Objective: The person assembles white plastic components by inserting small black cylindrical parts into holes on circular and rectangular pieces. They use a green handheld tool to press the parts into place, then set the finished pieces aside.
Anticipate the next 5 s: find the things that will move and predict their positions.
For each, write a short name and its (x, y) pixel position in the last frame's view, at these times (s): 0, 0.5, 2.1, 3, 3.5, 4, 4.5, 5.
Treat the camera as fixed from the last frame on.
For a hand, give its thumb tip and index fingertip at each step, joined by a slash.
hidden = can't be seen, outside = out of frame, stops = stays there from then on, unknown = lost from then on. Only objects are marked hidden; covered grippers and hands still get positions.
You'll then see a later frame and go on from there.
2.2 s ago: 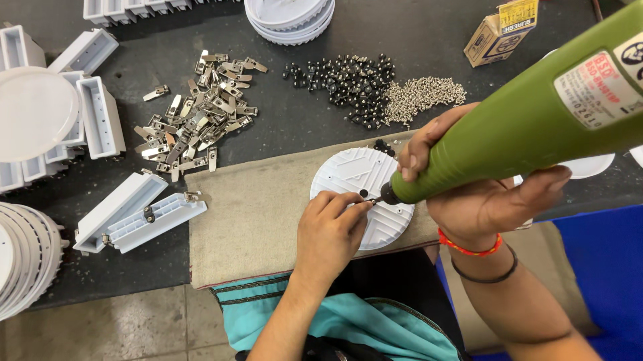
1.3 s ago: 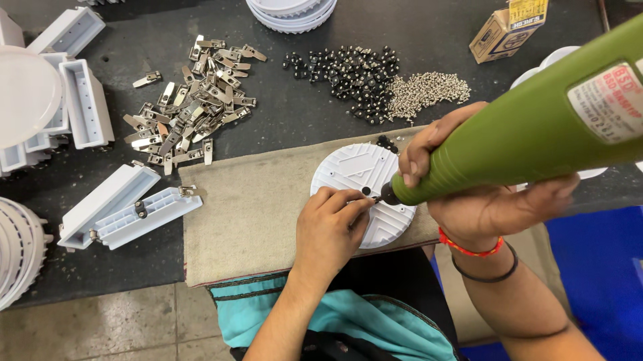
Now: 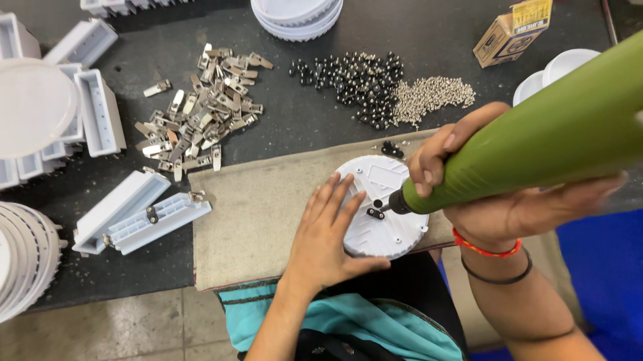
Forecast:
green electric screwdriver: (543, 132) outside outside outside (610, 92) (629, 164) (631, 69) (543, 93)
white ribbed round plastic housing: (378, 207) (366, 209) (386, 207) (374, 203) (371, 208) (372, 240) (374, 211) (374, 207)
left hand: (385, 263)/(360, 193) (363, 246)/(342, 199) (392, 259)/(363, 185) (395, 254)/(347, 218) (380, 274)/(370, 199) (439, 313)/(451, 261) (385, 230)/(362, 177) (380, 220)/(361, 178)
right hand: outside/(483, 158) (403, 199)/(401, 191) (417, 192)/(421, 192) outside outside/(574, 42) outside outside/(581, 77) (596, 140)/(455, 124)

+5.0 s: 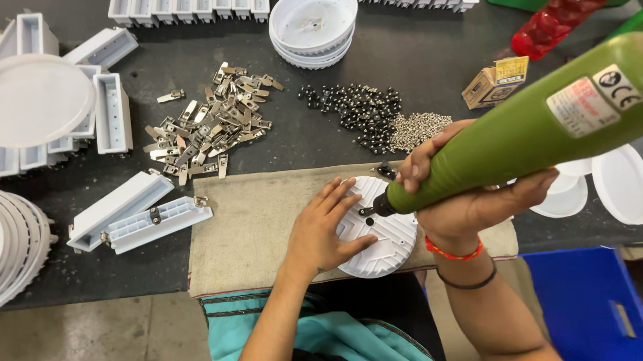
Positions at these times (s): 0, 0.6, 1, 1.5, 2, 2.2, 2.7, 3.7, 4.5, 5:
green electric screwdriver: (522, 135) (506, 134) (500, 116) (517, 131) (506, 133) (498, 126) (536, 122) (518, 132) (509, 148) (513, 139)
left hand: (373, 239)/(358, 198) (374, 238)/(359, 196) (372, 234)/(358, 198) (370, 217)/(364, 208) (371, 218)/(364, 207) (371, 218)/(363, 208) (367, 217)/(365, 207) (366, 216)/(366, 214) stops
right hand: (567, 177)/(450, 155) (551, 176)/(435, 153) (555, 161)/(429, 151) (559, 176)/(441, 152) (533, 183)/(429, 152) (537, 176)/(425, 152) (601, 174)/(464, 147) (589, 182)/(462, 152) (576, 191)/(448, 167) (586, 187)/(447, 166)

